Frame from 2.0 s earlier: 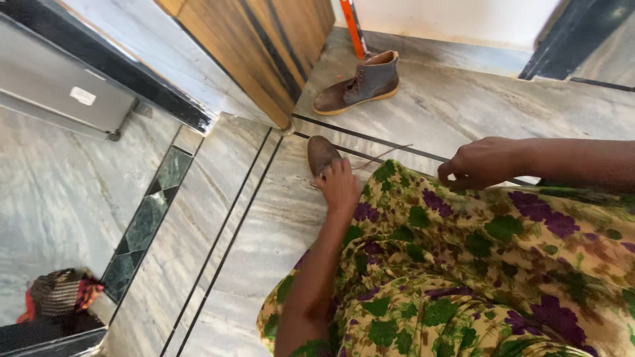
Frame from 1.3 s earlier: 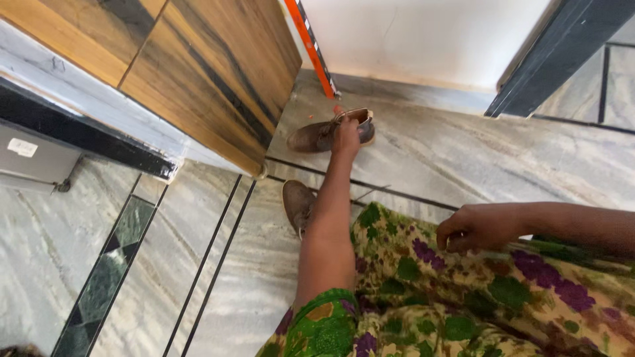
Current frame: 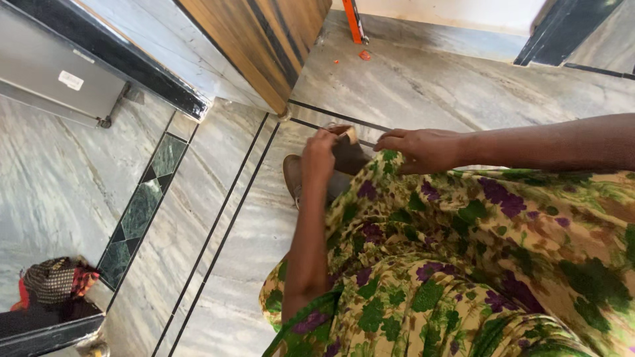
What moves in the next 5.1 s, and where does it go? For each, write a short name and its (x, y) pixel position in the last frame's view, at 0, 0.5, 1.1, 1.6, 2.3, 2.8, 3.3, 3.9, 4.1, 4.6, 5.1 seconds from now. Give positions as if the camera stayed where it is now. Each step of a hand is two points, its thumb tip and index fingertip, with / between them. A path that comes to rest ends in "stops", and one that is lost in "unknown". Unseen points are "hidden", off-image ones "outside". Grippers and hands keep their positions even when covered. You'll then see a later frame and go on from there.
brown and grey ankle boot: (343, 151) (328, 134) (309, 160) (313, 154) (337, 149) (337, 149) (334, 149) (341, 170) (343, 169) (349, 170) (350, 168)
left hand: (329, 147)/(337, 139) (299, 137)/(297, 132) (266, 158)/(276, 143) (265, 151)/(272, 140) (323, 164)/(317, 155) (299, 192)/(285, 179) (351, 156)/(330, 152) (341, 184)/(334, 177) (343, 175)/(339, 174) (347, 173)/(343, 171) (344, 176)/(348, 170)
right hand: (397, 175)/(374, 148) (411, 169)/(396, 150) (414, 166)/(399, 151) (416, 166)/(403, 151) (425, 166)/(417, 163) (426, 168)/(419, 167) (421, 173)/(412, 172) (430, 175)/(422, 175) (428, 178)/(421, 177) (430, 182)/(422, 179) (434, 184)/(433, 182)

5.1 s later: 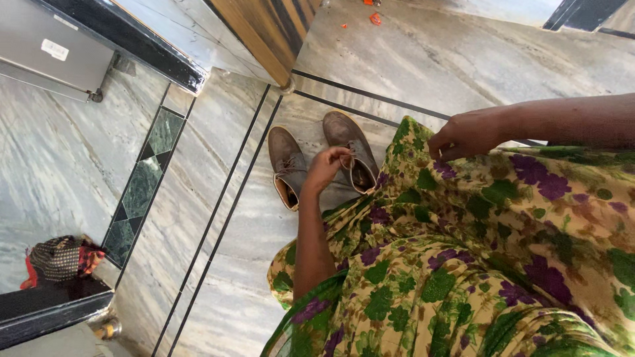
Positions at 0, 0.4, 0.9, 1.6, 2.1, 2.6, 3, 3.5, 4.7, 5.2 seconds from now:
left hand: (345, 158)/(348, 152) (347, 156)/(348, 156) (341, 161)/(342, 160) (336, 160)/(334, 162) (321, 152)/(323, 156) (339, 155)/(341, 154) (313, 149)/(321, 142) (322, 151)/(321, 153) (309, 153)/(314, 151) (314, 156)/(303, 155)
right hand: (440, 164)/(439, 161) (445, 164)/(443, 159) (402, 152)/(406, 145) (344, 154)/(345, 149) (375, 73)/(379, 65) (349, 151)/(350, 149) (345, 152)/(341, 148) (351, 154)/(352, 149) (398, 60)/(405, 52) (353, 158)/(344, 139)

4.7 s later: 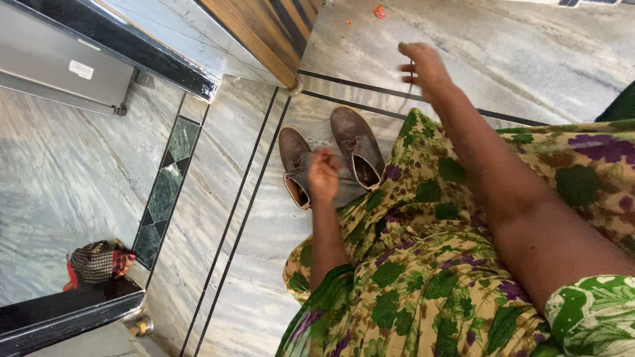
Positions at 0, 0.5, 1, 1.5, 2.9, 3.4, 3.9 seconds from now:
left hand: (316, 155)/(321, 152) (321, 157)/(310, 157) (352, 162)/(341, 159) (351, 162)/(344, 159) (359, 177)/(365, 169) (367, 176)/(370, 167) (363, 175)/(372, 167)
right hand: (401, 55)/(409, 47) (360, 158)/(351, 139) (369, 154)/(357, 134) (356, 160)/(357, 156) (364, 143)/(360, 139) (353, 149)/(357, 148) (346, 126)/(327, 113)

